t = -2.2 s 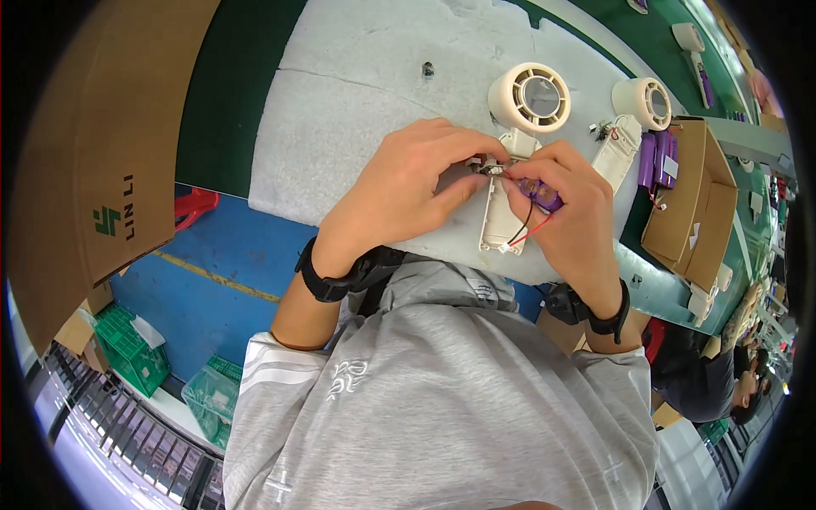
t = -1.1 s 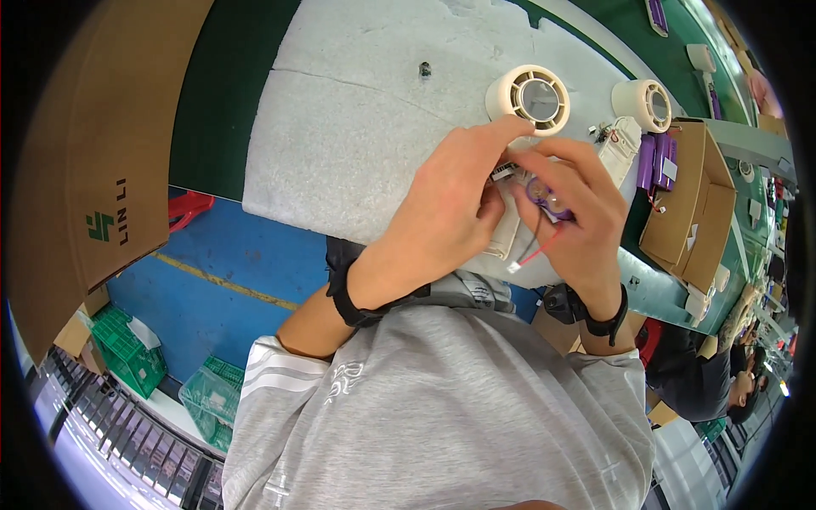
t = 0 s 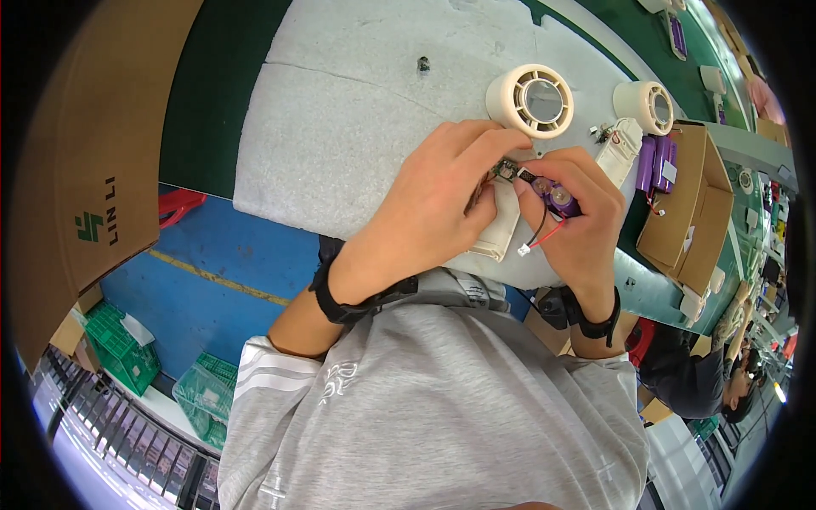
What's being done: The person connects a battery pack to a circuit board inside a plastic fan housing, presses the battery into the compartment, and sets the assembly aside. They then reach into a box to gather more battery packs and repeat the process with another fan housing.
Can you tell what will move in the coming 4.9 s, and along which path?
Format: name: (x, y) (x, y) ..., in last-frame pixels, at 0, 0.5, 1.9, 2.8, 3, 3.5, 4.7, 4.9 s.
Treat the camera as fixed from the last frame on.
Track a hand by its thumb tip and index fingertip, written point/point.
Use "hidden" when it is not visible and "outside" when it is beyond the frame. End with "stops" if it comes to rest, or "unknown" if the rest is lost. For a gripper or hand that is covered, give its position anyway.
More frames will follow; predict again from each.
purple battery pack: (557, 198) (548, 196) (562, 207) (565, 208) (566, 208) (548, 223) (533, 223) (529, 223)
small green circuit board: (507, 171) (501, 170) (521, 181) (513, 171) stops
left hand: (481, 181)/(524, 139) (481, 182)/(514, 144) (483, 181)/(526, 171) (498, 181)/(517, 157) (508, 176)/(515, 158) (499, 177)/(516, 159) (477, 183)/(517, 157) (478, 183)/(520, 158)
right hand: (521, 184)/(531, 164) (520, 186)/(524, 165) (545, 191)/(543, 180) (530, 194)/(540, 210) (533, 185)/(537, 193) (524, 193)/(527, 188) (508, 198)/(510, 195) (504, 200)/(507, 196)

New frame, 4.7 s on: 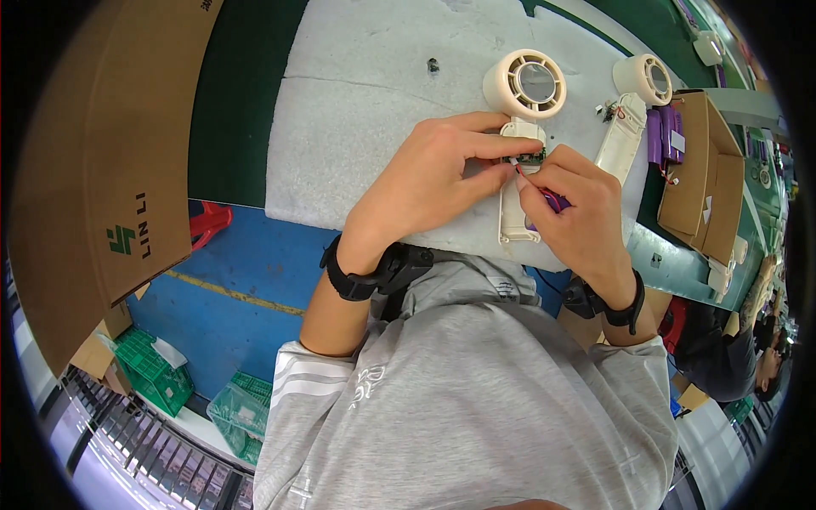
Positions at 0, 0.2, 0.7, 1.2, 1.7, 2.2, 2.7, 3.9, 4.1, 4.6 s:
purple battery pack: (553, 203) (550, 203) (549, 205) (553, 214) (557, 205) (568, 201) (569, 196) (573, 202) (573, 202) (569, 210)
small green circuit board: (528, 157) (527, 158) (528, 157) (530, 158) (530, 158) (522, 153) (520, 150) (511, 149) (514, 145) (517, 152)
white adhesive backing paper: hidden hidden hidden hidden hidden hidden (579, 196) (720, 173) (735, 171) hidden
right hand: (528, 184)/(529, 181) (525, 187)/(527, 183) (525, 185)/(524, 178) (535, 172)/(535, 133) (530, 172)/(527, 136) (552, 188)/(553, 158) (583, 220)/(586, 205) (593, 192)/(593, 183) (714, 182)/(716, 176) (555, 222)/(553, 174)

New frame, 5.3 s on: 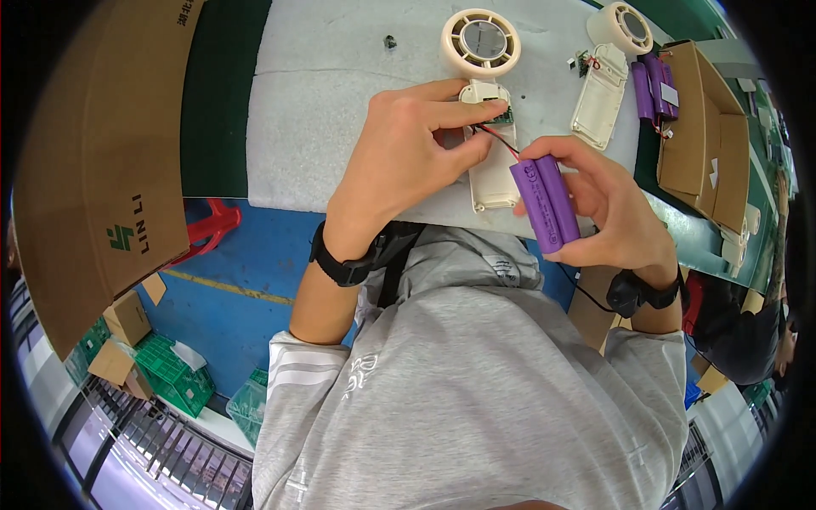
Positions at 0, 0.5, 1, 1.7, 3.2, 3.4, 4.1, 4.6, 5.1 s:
cream plastic fan housing: (486, 105) (491, 105) (492, 105) (495, 101) (494, 87) (497, 99) outside hidden hidden
purple battery pack: (546, 204) (502, 185) (502, 174) (496, 163) (494, 148) (495, 158) outside outside outside
large cardboard box: (102, 159) (102, 159) (102, 159) (102, 159) (102, 159) (102, 159) (102, 159) (102, 159) (68, 199)
left hand: (479, 140)/(500, 103) (468, 133)/(503, 106) (471, 132)/(505, 104) (483, 169)/(497, 103) (492, 153)/(499, 98) (483, 159)/(499, 104) (452, 118)/(454, 95) (72, 324)/(57, 332) (142, 223)/(98, 185)
right hand: (551, 253)/(522, 148) (514, 218)/(498, 146) (508, 214)/(501, 169) (500, 200)/(509, 151) (510, 191)/(493, 120) (504, 199)/(491, 133) unknown

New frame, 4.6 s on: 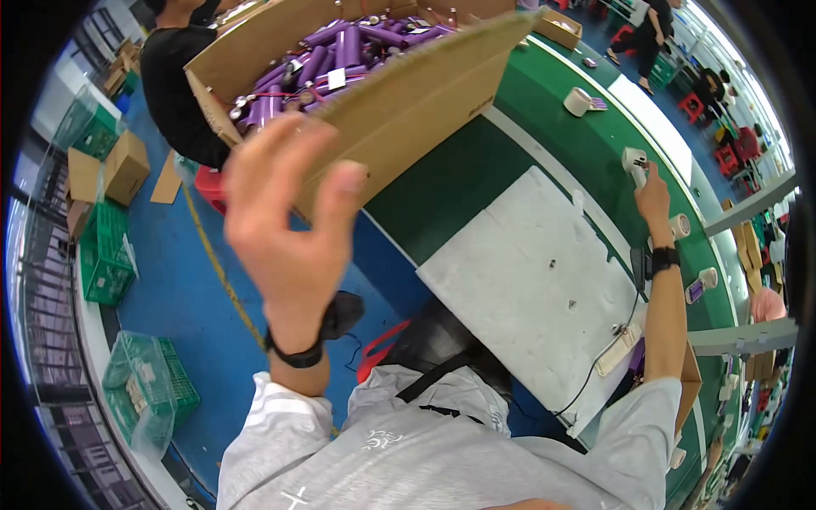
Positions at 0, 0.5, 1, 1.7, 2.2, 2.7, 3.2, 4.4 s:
purple battery pack: (671, 247) (684, 268) stops
cream plastic fan housing: (636, 166) (608, 259) stops
large cardboard box: (363, 96) (374, 98) (371, 97) (357, 98) (362, 77) (362, 78) (364, 76) (362, 86)
left hand: (346, 173)/(308, 140) (400, 205)/(407, 144) (374, 188)/(366, 104) (382, 98)/(336, 45) (392, 82)/(333, 42) (406, 91)/(336, 56) (417, 89)/(371, 42) (437, 82)/(394, 24)
right hand: (643, 186)/(646, 169) (563, 316)/(559, 302) (404, 20)/(430, 5) (393, 30)/(414, 37) (388, 37)/(412, 39) (392, 14)/(400, 36) (395, 13)/(389, 43) (387, 24)/(386, 51)

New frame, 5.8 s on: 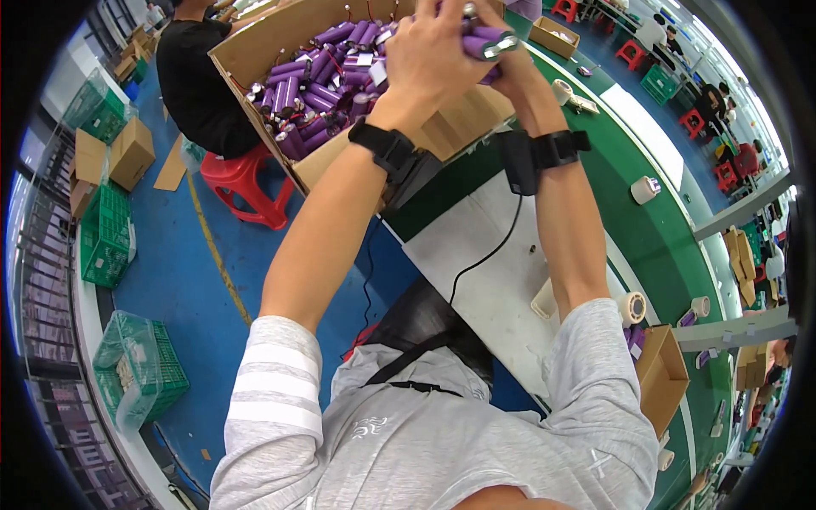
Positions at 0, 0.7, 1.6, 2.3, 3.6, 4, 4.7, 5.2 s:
small green circuit board: hidden hidden (546, 260) (546, 260) (546, 260) (546, 260) (543, 287) (536, 291)
bunch of purple battery packs: (474, 41) (512, 169) (484, 161) (469, 159) (470, 162) (459, 176) stops
purple battery pack: hidden hidden (507, 169) (513, 184) (555, 169) (629, 288) (567, 313) (564, 316)
cream plastic fan housing: (573, 98) (573, 98) (573, 98) (573, 98) (527, 147) (533, 154) hidden hidden
left hand: (488, 42)/outside (531, 165)/(522, 132) (478, 194)/(474, 156) (468, 205)/(469, 173) (467, 203)/(469, 177) (521, 254)/(534, 226) (539, 296)/(545, 288) (530, 298)/(545, 294)
right hand: outside/(451, 8) (524, 124)/(512, 128) (517, 159)/(516, 161) (525, 170)/(521, 167) (514, 140)/(533, 134) (621, 240)/(619, 210) (549, 307)/(581, 257) (544, 311)/(575, 261)

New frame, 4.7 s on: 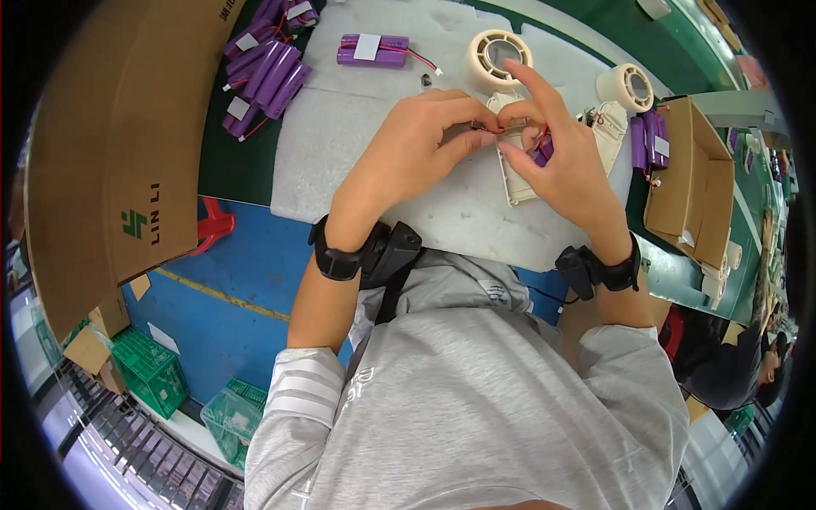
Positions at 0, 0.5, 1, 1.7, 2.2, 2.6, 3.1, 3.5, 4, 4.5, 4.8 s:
cream plastic fan housing: (507, 111) (507, 111) (495, 128) (488, 133) (489, 135) stops
small green circuit board: (485, 126) (477, 138) (471, 143) (462, 148) (463, 128) (457, 139) (468, 129) (464, 129) (489, 133) (502, 136) (503, 136)
purple battery pack: (543, 148) (541, 154) (529, 159) (534, 160) (538, 160) (545, 162) (544, 162) (541, 166) (543, 161) stops
left hand: (487, 141)/(490, 125) (476, 150)/(495, 133) (471, 159)/(484, 142) (495, 164)/(479, 152) (481, 146)/(476, 143) (469, 160)/(476, 129) (468, 161)/(467, 112) (468, 158)/(465, 115) (464, 154)/(485, 115) (468, 153)/(486, 130) (467, 152)/(487, 130)
right hand: (512, 147)/(516, 55) (509, 154)/(509, 65) (491, 161)/(499, 69) (497, 153)/(474, 103) (499, 154)/(496, 139) (497, 158)/(494, 144) (499, 157)/(497, 149) (501, 157)/(499, 146) (503, 148)/(503, 120) stops

